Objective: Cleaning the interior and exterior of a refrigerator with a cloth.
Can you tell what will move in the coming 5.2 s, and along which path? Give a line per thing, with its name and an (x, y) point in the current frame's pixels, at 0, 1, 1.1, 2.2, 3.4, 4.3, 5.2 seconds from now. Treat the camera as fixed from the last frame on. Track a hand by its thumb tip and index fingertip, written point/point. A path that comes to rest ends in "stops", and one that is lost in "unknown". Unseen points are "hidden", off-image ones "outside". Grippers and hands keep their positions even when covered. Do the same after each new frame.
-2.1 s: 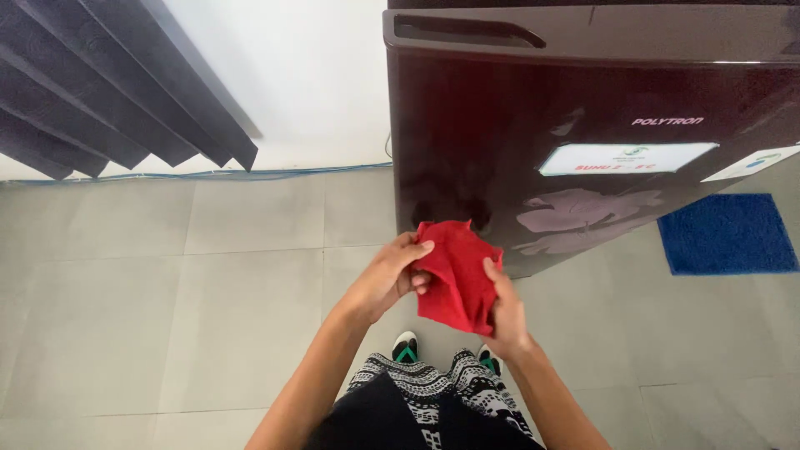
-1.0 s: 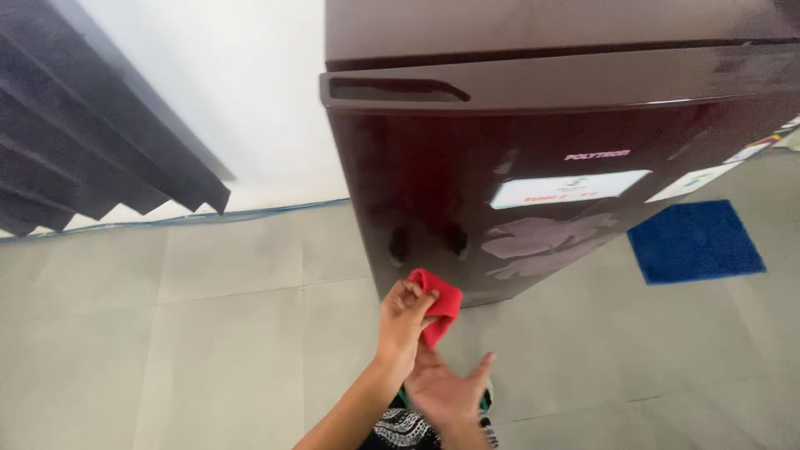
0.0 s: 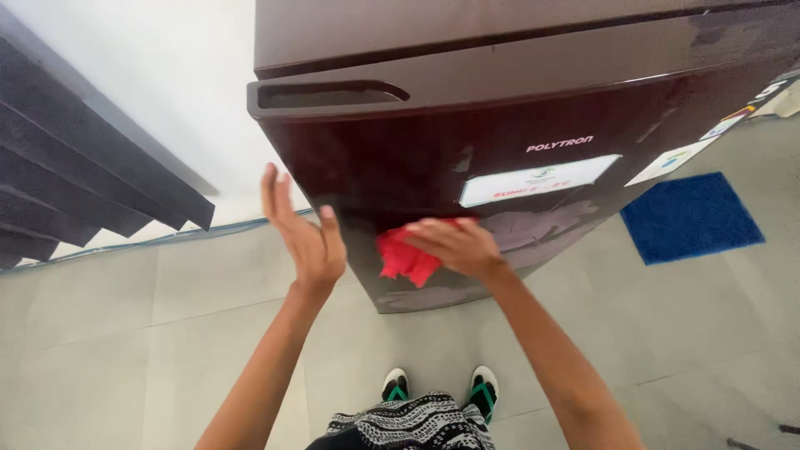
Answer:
red cloth: (412, 252) (577, 235) (511, 255) (539, 295) (533, 130) (699, 15) (783, 2)
left hand: (316, 203)/(277, 175) (343, 220)/(307, 200) (343, 221)/(307, 202) (485, 281)/(463, 242) (312, 169)/(273, 122) (271, 109)/(218, 41) (283, 104)/(270, 55)
right hand: (441, 238)/(405, 231) (519, 244)/(525, 241) (465, 252)/(471, 246) (617, 299)/(584, 267) (443, 156)/(453, 165) (678, 57)/outside (765, 26)/(776, 3)

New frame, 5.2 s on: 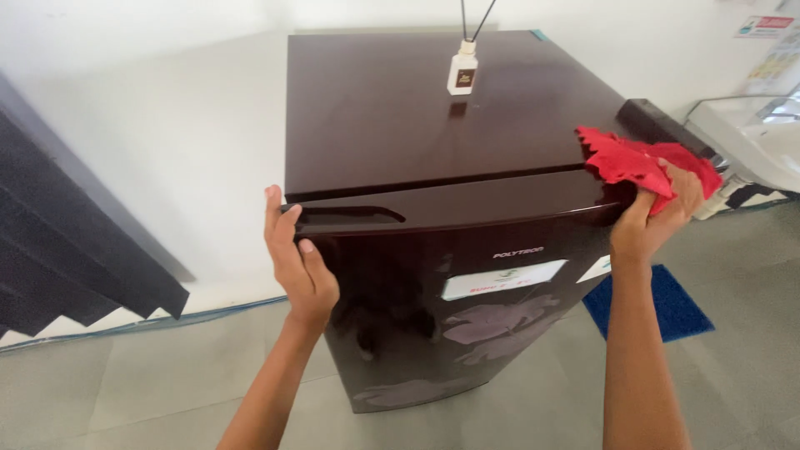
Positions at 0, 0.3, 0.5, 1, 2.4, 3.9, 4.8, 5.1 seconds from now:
red cloth: (648, 167) (397, 216) (358, 218) (640, 173) (386, 284) (435, 297) (394, 314) (575, 244)
left hand: (301, 236)/(295, 202) (310, 238)/(281, 201) (312, 256)/(281, 218) (312, 274)/(287, 229) (342, 330)/(329, 306) (359, 303)/(349, 283) stops
right hand: (640, 181)/(643, 167) (373, 250)/(367, 200) (332, 250)/(325, 199) (617, 181)/(642, 150) (354, 306)/(356, 283) (406, 306)/(440, 300) (380, 338)/(383, 316) (538, 248)/(575, 237)

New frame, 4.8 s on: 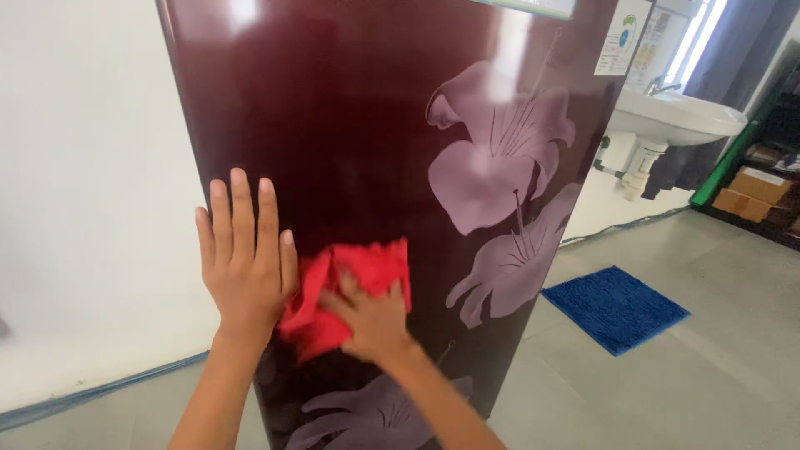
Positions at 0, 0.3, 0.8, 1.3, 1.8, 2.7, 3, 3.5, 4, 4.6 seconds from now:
red cloth: (344, 292) (565, 111) (514, 251) (524, 207) (465, 254) (295, 421) (475, 251) (389, 285) (465, 346) (551, 291)
left hand: (283, 230)/(266, 184) (284, 224)/(264, 177) (282, 219)/(263, 173) (279, 220)/(264, 176) (268, 223)/(259, 176) (181, 396)/(169, 349) (225, 371)/(208, 326) (290, 350)/(278, 305) (310, 345)/(298, 302) (306, 336)/(297, 291)
right hand: (325, 340)/(327, 295) (522, 131)/(561, 113) (478, 258)/(507, 240) (499, 222)/(522, 199) (420, 262)/(454, 241) (303, 428)/(270, 403) (436, 256)/(468, 251) (361, 306)/(394, 277) (426, 359)/(412, 367) (522, 290)/(528, 282)

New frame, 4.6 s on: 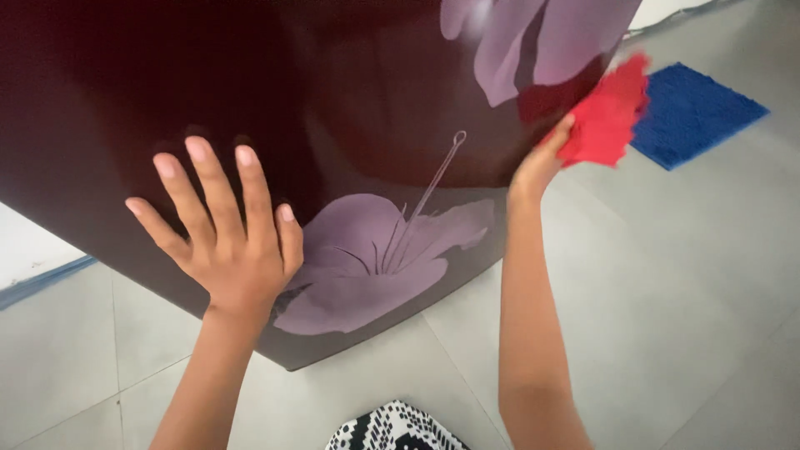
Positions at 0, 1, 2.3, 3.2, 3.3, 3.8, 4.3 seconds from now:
red cloth: (608, 116) (485, 271) (331, 364) hidden hidden hidden hidden
left hand: (270, 204)/(241, 143) (269, 201)/(238, 142) (279, 190)/(276, 138) unknown
right hand: (567, 120)/(574, 109) (483, 258)/(483, 243) (318, 362)/(293, 350) unknown

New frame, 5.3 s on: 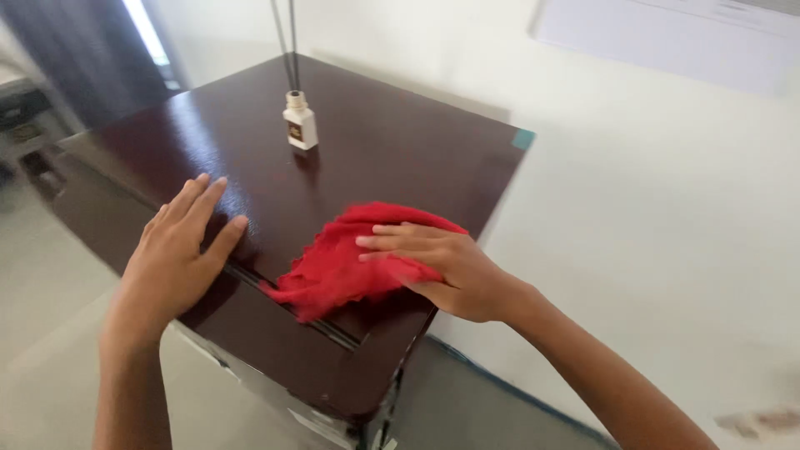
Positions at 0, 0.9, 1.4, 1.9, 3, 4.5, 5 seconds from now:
red cloth: (365, 256) (415, 134) (409, 128) (381, 160) (237, 206) (256, 75) (92, 171)
white reed diffuser bottle: (300, 125) (300, 125) (300, 125) (300, 125) (55, 128) outside outside
left hand: (238, 217)/(218, 179) (163, 211)/(112, 191) (155, 205)/(93, 177) (267, 136)/(161, 84) (90, 139)/(38, 142) (28, 148)/outside (23, 153)/outside
right hand: (400, 278)/(366, 249) (412, 160)/(415, 135) (418, 135)/(391, 122) (395, 185)/(356, 154) (255, 230)/(203, 220) (213, 85)/(213, 68) (71, 219)/(34, 205)

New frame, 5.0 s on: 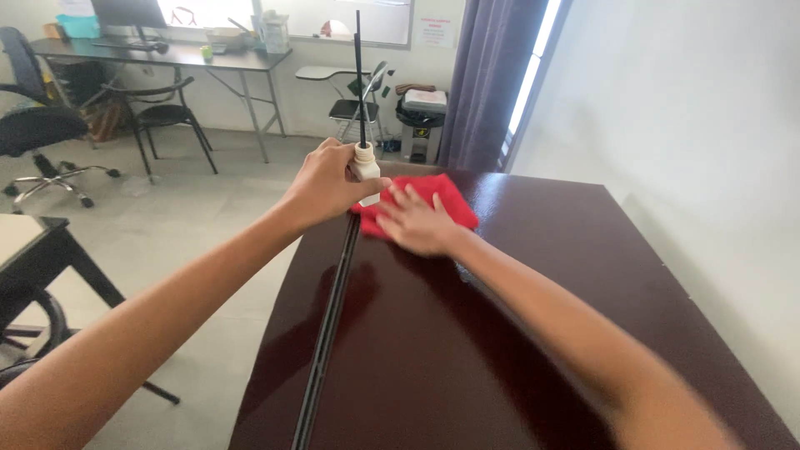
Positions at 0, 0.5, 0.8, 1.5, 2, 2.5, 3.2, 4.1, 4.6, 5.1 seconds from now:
red cloth: (416, 206) (540, 194) (419, 223) (404, 162) (592, 205) (647, 278) (675, 340) (357, 383) (482, 385) (661, 447)
white reed diffuser bottle: (366, 176) (358, 190) (351, 193) (364, 188) (469, 233) (529, 239) (537, 246) stops
left hand: (387, 186)/(359, 177) (380, 200)/(350, 194) (375, 204)/(352, 196) (382, 199)/(360, 193) (486, 245)/(455, 231) (543, 253)/(519, 230) (476, 307)/(463, 232) outside/(196, 435) outside/(291, 393) outside/(290, 400)
right hand: (383, 225)/(379, 205) (494, 194)/(498, 179) (392, 245)/(387, 214) (371, 172)/(370, 154) (584, 216)/(585, 196) (636, 302)/(631, 266) (643, 361)/(644, 295) (345, 425)/(334, 394) (399, 423)/(437, 395) (545, 446)/(599, 427)

